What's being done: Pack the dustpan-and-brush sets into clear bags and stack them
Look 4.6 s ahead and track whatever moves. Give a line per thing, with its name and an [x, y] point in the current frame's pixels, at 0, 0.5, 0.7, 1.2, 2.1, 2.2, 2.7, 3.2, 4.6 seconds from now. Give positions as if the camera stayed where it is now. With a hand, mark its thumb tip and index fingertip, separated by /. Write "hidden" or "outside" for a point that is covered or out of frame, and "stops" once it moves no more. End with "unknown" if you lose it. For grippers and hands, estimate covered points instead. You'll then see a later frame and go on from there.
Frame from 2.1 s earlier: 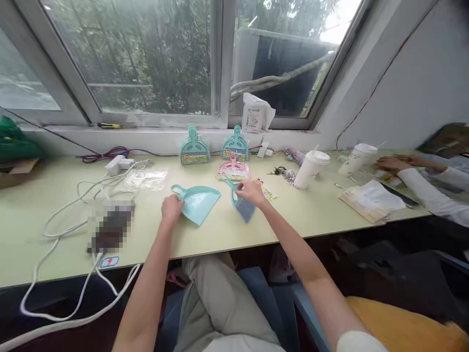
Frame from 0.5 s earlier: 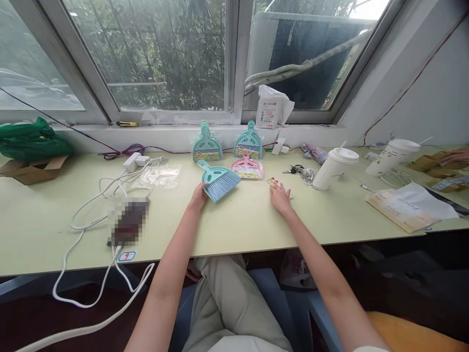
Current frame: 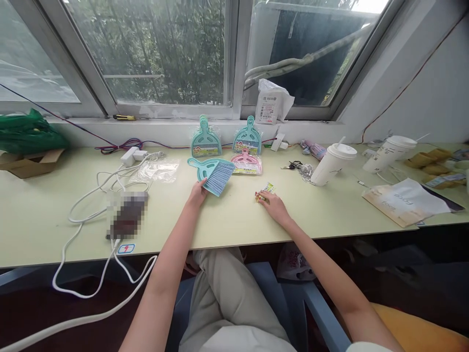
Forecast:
teal dustpan: [214, 175] [211, 173] [209, 173] [216, 175] [223, 176] [222, 177] [220, 180] [218, 182] [220, 167]
teal hand brush: [214, 175] [211, 172] [209, 172] [216, 174] [222, 175] [221, 176] [219, 180] [216, 181] [220, 167]
colorful paper label: [265, 193] [222, 171] [220, 174] [225, 182] [227, 178] [227, 179] [226, 181] [222, 181] [225, 172]
clear plastic bag: [159, 172] [159, 172] [159, 172] [159, 172] [188, 183] [187, 184] [180, 176] [188, 170] [209, 157]
left hand: [207, 178]/[207, 177] [209, 175]/[210, 174] [214, 180]/[209, 174] [222, 185]/[217, 175] [177, 191]/[184, 192] [175, 186]/[180, 188] [193, 181]/[193, 180] [195, 175]/[196, 178] [214, 173]/[213, 168]
right hand: [259, 201]/[256, 194] [216, 182]/[211, 177] [214, 187]/[210, 180] [226, 178]/[230, 174] [230, 179]/[233, 175] [228, 180]/[232, 176] [227, 182]/[229, 177] [223, 182]/[226, 177] [225, 176]/[229, 171]

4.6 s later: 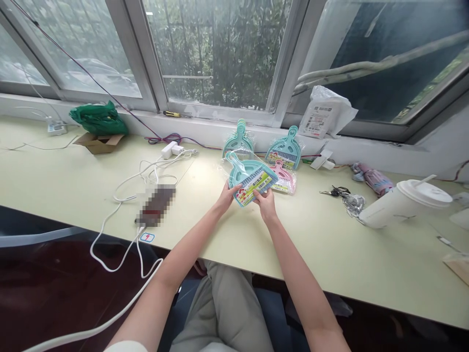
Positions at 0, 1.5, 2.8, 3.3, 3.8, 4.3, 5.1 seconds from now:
teal dustpan: [250, 178] [260, 182] [244, 182] [262, 176] [256, 172] [244, 174] [217, 188]
teal hand brush: [250, 178] [259, 181] [242, 181] [262, 175] [255, 171] [244, 173] [217, 186]
colorful paper label: [254, 187] [260, 194] [245, 189] [261, 184] [255, 180] [244, 181] [218, 195]
clear plastic bag: [241, 166] [261, 178] [248, 180] [267, 177] [260, 175] [247, 177] [218, 192]
left hand: [243, 183]/[242, 177] [250, 194]/[249, 183] unknown
right hand: [254, 189]/[259, 184] [277, 184]/[272, 185] [252, 192]/[252, 188] [266, 188]/[268, 185] [261, 187]/[259, 187] [254, 196]/[254, 190] [243, 198]/[240, 199]

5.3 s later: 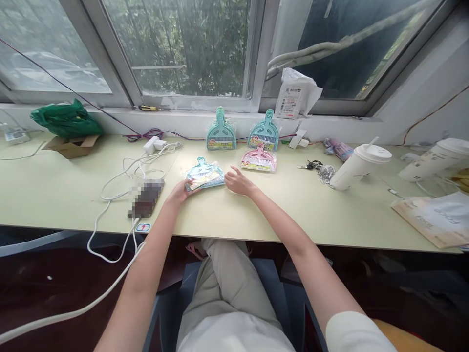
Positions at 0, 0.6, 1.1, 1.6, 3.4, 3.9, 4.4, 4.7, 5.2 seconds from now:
teal dustpan: [204, 175] [208, 177] [207, 177] [215, 177] stops
teal hand brush: [204, 173] [207, 175] [206, 175] [214, 175] [217, 178] stops
colorful paper label: [205, 180] [209, 181] [210, 184] [217, 185] [218, 189] [217, 188] [218, 185] stops
clear plastic bag: [204, 177] [208, 178] [207, 179] [215, 179] stops
left hand: [194, 183]/[194, 178] [195, 184]/[197, 180] [197, 190]/[199, 176] [202, 183]/[203, 172] [211, 176]/[212, 174] unknown
right hand: [228, 183]/[226, 184] [227, 184]/[228, 185] [227, 181]/[227, 183] [230, 177]/[232, 166] [223, 194]/[220, 179] [223, 186]/[223, 175] [224, 192]/[221, 177] [224, 191]/[223, 174] [233, 183]/[231, 186]

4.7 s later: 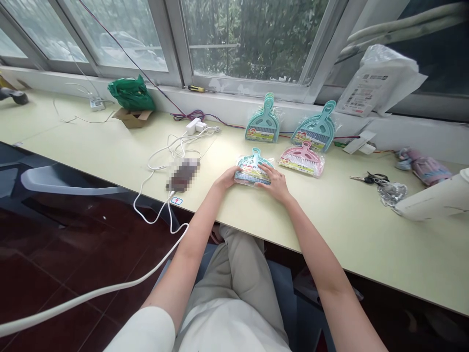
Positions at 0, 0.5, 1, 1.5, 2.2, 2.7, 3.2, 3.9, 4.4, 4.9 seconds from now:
teal dustpan: [254, 169] [254, 168] [263, 165] [265, 143] [263, 124] stops
teal hand brush: [254, 168] [254, 167] [263, 164] [265, 142] [263, 123] stops
colorful paper label: [252, 175] [253, 175] [261, 175] [264, 153] [260, 136] stops
clear plastic bag: [254, 171] [254, 170] [263, 167] [265, 145] [262, 126] stops
pink dustpan: [303, 159] [303, 159] [303, 159] [303, 159] [303, 159] [303, 159] [303, 159] [303, 159] [271, 170] [264, 156]
pink hand brush: [303, 159] [303, 159] [303, 159] [303, 159] [303, 159] [303, 159] [303, 159] [303, 159] [271, 170] [264, 156]
colorful paper label: [300, 167] [300, 167] [300, 167] [300, 167] [300, 167] [300, 167] [300, 167] [300, 167] [273, 179] [272, 165]
clear plastic bag: [303, 161] [303, 161] [303, 161] [303, 161] [303, 161] [303, 161] [303, 161] [303, 161] [271, 172] [264, 158]
left hand: [243, 170]/[248, 168] [243, 173]/[245, 167] [251, 177]/[251, 160] [252, 166]/[254, 148] [248, 138]/[245, 135] [246, 135]/[241, 126] [248, 131]/[246, 129] [242, 142]/[241, 139] [260, 159]/[258, 157] [261, 154]/[261, 149]
right hand: [256, 183]/[259, 165] [268, 178]/[265, 180] [271, 176]/[278, 163] [273, 155]/[280, 148] [270, 137]/[277, 131] [267, 133]/[277, 123] [269, 133]/[283, 121] [318, 163]/[324, 163] [294, 172]/[293, 169] [282, 169]/[276, 177]

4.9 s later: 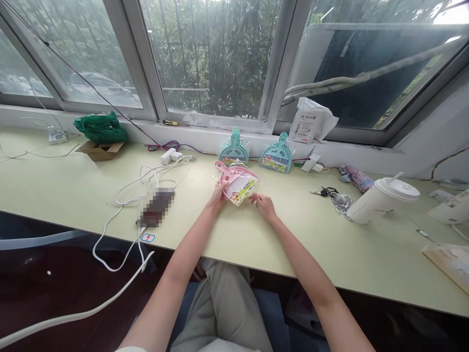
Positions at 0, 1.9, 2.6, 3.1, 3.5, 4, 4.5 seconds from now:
pink dustpan: [237, 182] [270, 187] [243, 193] [247, 198] [236, 191] [236, 191] [240, 193]
pink hand brush: [237, 182] [269, 188] [244, 194] [247, 200] [236, 191] [236, 192] [240, 194]
colorful paper label: [244, 191] [274, 196] [280, 198] [271, 211] [273, 200] [295, 186] [303, 199]
clear plastic bag: [237, 184] hidden [200, 174] stops
right hand: [253, 194]/[250, 200] [274, 194]/[279, 193] [285, 190]/[282, 199] [271, 196]/[271, 193] [274, 197]/[276, 191] [291, 194]/[296, 183] [283, 191]/[291, 187]

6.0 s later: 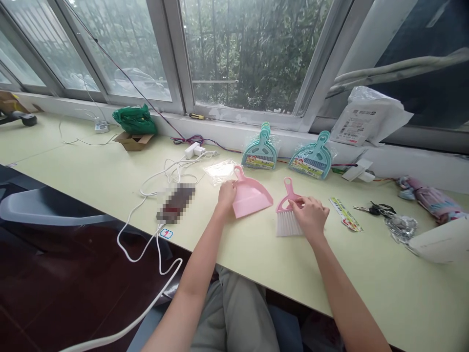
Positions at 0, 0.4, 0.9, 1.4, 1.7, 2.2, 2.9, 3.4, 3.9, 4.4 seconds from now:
pink dustpan: [249, 195] [252, 202] [287, 215] [285, 216] [286, 216] [290, 211] [259, 186] [261, 188] [263, 189] [274, 188]
pink hand brush: [290, 212] [301, 220] [281, 218] [281, 219] [282, 219] [286, 213] [259, 186] [260, 189] [262, 190] [272, 187]
colorful paper label: [346, 214] [346, 214] [346, 214] [346, 214] [346, 214] [346, 214] [304, 209] [291, 206] [285, 202] [278, 197]
left hand: [235, 185]/[239, 184] [242, 188]/[239, 192] [272, 205]/[269, 208] [265, 204]/[268, 206] [263, 205]/[266, 206] [272, 196]/[272, 183] [254, 185]/[251, 181] [255, 185]/[252, 182] [259, 186]/[256, 182] [269, 196]/[265, 184]
right hand: [292, 201]/[295, 205] [298, 209]/[301, 210] [278, 205]/[279, 205] [273, 206]/[273, 207] [273, 206]/[273, 208] [282, 199]/[283, 198] [307, 207]/[308, 204] [298, 205]/[296, 205] unknown

